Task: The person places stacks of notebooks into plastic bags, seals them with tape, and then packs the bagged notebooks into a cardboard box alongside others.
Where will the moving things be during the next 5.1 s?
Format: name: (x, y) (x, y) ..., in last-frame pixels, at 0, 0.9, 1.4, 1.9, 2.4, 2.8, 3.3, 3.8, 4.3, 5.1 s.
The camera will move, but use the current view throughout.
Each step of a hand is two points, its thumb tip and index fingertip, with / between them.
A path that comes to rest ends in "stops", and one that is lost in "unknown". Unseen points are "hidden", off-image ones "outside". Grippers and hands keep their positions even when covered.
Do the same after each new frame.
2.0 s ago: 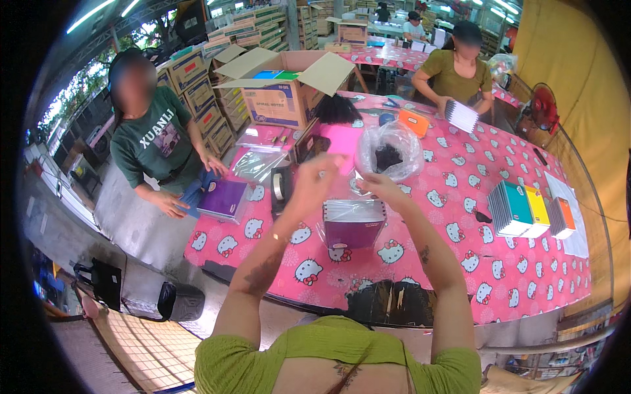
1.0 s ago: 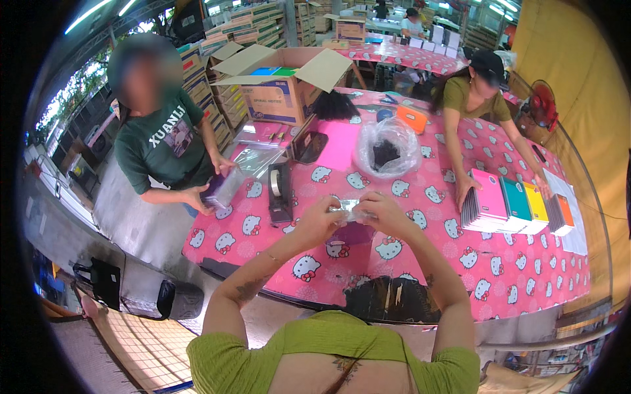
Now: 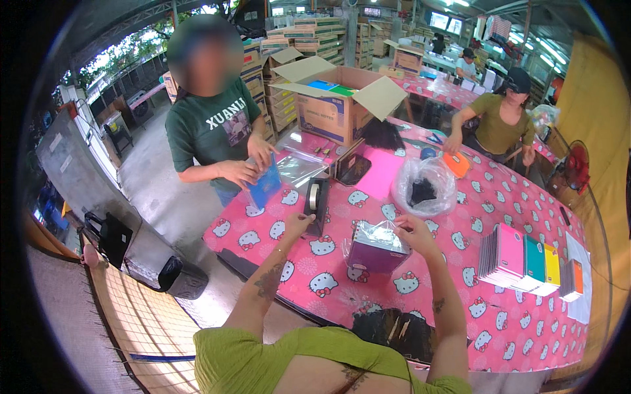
purple notebook stack in clear plastic bag: (379, 248) (380, 250) (386, 250) (378, 258) (373, 258) (366, 255) (369, 258) (378, 259) (390, 258) (382, 264)
left hand: (315, 214)/(313, 216) (387, 232)/(382, 236) (389, 256)/(390, 228) (348, 255)/(343, 225) (316, 215)/(313, 216) (305, 223)/(302, 223) (355, 237)/(362, 232) (384, 246)/(391, 240) (390, 257)/(401, 237) (372, 263)/(376, 252)
right hand: (398, 232)/(399, 222) (396, 233)/(399, 221) (361, 275)/(360, 266) (388, 273)/(397, 253) (374, 255)/(379, 241) (357, 258)/(363, 248) (371, 262)/(389, 242) (385, 283)/(383, 258) (399, 235)/(402, 224) (390, 267)/(392, 257)

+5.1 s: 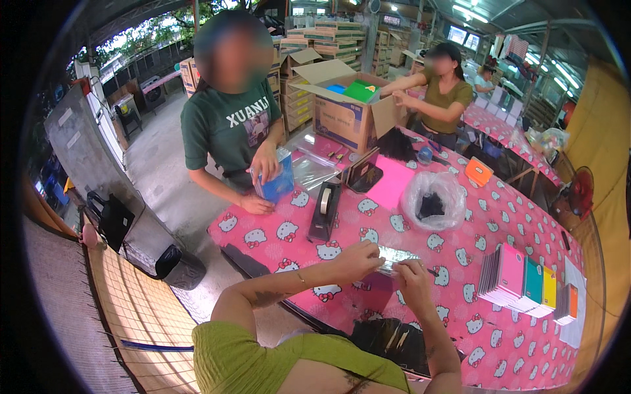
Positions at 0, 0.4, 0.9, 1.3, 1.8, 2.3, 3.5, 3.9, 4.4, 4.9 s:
purple notebook stack in clear plastic bag: (386, 273) (379, 258) (385, 256) (390, 258) (431, 242) (403, 257) (167, 204) (155, 184) (157, 108) (157, 108)
left hand: (376, 271)/(382, 261) (384, 251)/(380, 239) (350, 213)/(343, 209) (320, 227)/(321, 226) (392, 242)/(389, 236) (365, 262)/(371, 246) (190, 264)/(194, 261) (158, 231)/(163, 227) (94, 179)/(97, 138) (113, 128)/(120, 99)
right hand: (394, 276)/(396, 267) (397, 256)/(400, 247) (403, 252)/(405, 247) (402, 251)/(403, 245) (400, 250)/(402, 243) (401, 276)/(415, 254) (274, 225)/(267, 220) (253, 210)/(247, 208) (242, 204)/(244, 202) (235, 215)/(238, 211)

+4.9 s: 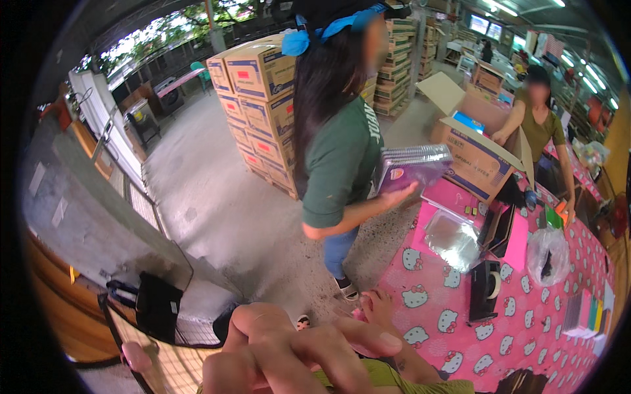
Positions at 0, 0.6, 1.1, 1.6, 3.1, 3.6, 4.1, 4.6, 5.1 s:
thick stack of blue notebooks: (468, 122) (468, 122) (468, 122) (468, 122) (477, 150) stops
left hand: outside (154, 236)/(150, 190) (298, 140)/(295, 111) (388, 103)/(388, 112) (453, 145)/(457, 136) stops
right hand: (362, 301)/(365, 295) (383, 296)/(385, 295) (393, 264)/(397, 261) (438, 195)/(441, 192) (477, 141)/(481, 157) (482, 139)/(482, 153) (491, 140)/(485, 151) (484, 146)/(481, 153) (486, 141)/(480, 149)

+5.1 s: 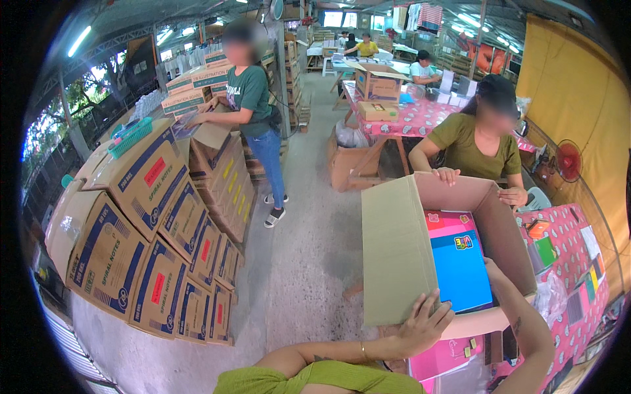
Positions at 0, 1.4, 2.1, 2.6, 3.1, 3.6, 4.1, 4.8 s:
thick stack of blue notebooks: (461, 271) (562, 330) (552, 353) (543, 350) (555, 340) stops
thin stack of blue notebooks: hidden (442, 275) (442, 275) (442, 275) (442, 275) (441, 279) (587, 252) (541, 344)
left hand: (442, 321)/(448, 312) (427, 327)/(435, 304) (419, 323)/(430, 300) (418, 323)/(427, 301) (423, 325)/(433, 305) (434, 329)/(441, 309) (427, 330)/(431, 308) (415, 322)/(424, 302)
right hand: (471, 255)/(460, 263) (570, 341)/(564, 327) (560, 354)/(555, 352) (548, 346)/(544, 350) (520, 268)/(517, 266) (454, 267)/(455, 265) (598, 251)/(600, 242) (552, 344)/(555, 348)

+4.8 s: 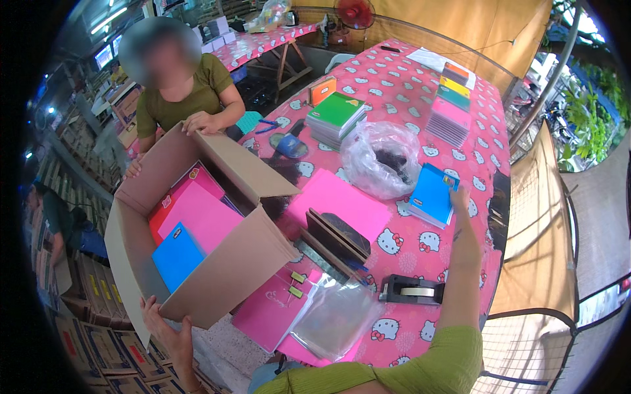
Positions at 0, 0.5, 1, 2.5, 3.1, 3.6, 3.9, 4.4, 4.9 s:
stack of blue spiral notebooks: (178, 256) (178, 256) (194, 261) outside outside (396, 379) (412, 380) (423, 376) (454, 293)
left hand: (184, 320)/(161, 306) (195, 317)/(169, 304) (204, 313)/(183, 301) outside outside (379, 382)/(404, 361) (377, 367)/(403, 347) (402, 379)/(429, 350) (434, 305)/(417, 269)
right hand: (451, 184)/(461, 184) (234, 177)/(239, 166) (182, 238)/(218, 226) outside/(354, 381) outside (393, 372)/(409, 350) (409, 389)/(448, 356) (408, 378)/(428, 360) (499, 279)/(502, 252)

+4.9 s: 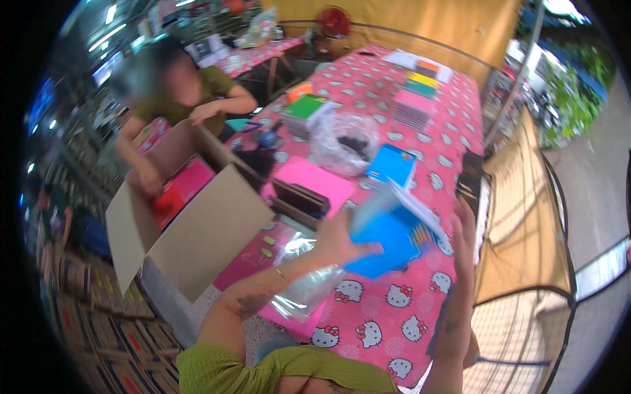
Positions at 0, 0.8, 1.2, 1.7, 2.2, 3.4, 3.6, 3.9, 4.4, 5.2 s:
stack of blue spiral notebooks: (392, 232) (397, 163) (402, 160) (402, 160) (402, 160) (402, 160) (402, 160) (402, 160) (402, 160) hidden
stack of purple spiral notebooks: hidden hidden hidden (194, 200) (194, 200) (232, 198) (235, 196) (222, 198) (148, 161) (121, 198)
left hand: (378, 249)/(360, 216) (397, 155)/(387, 155) (388, 203)/(382, 183) (172, 250)/(157, 233) (187, 246)/(175, 243) (190, 243)/(185, 243) (189, 242)/(184, 243) (186, 242)/(181, 244) (138, 217)/(147, 206) (125, 219)/(141, 203)
right hand: (449, 227)/(456, 205) (417, 181)/(408, 186) (435, 188)/(433, 188) (236, 172)/(235, 160) (223, 180)/(238, 171) (230, 191)/(241, 190) (233, 189)/(245, 188) (222, 190)/(230, 192) (150, 143)/(158, 135) (124, 166)/(129, 171)

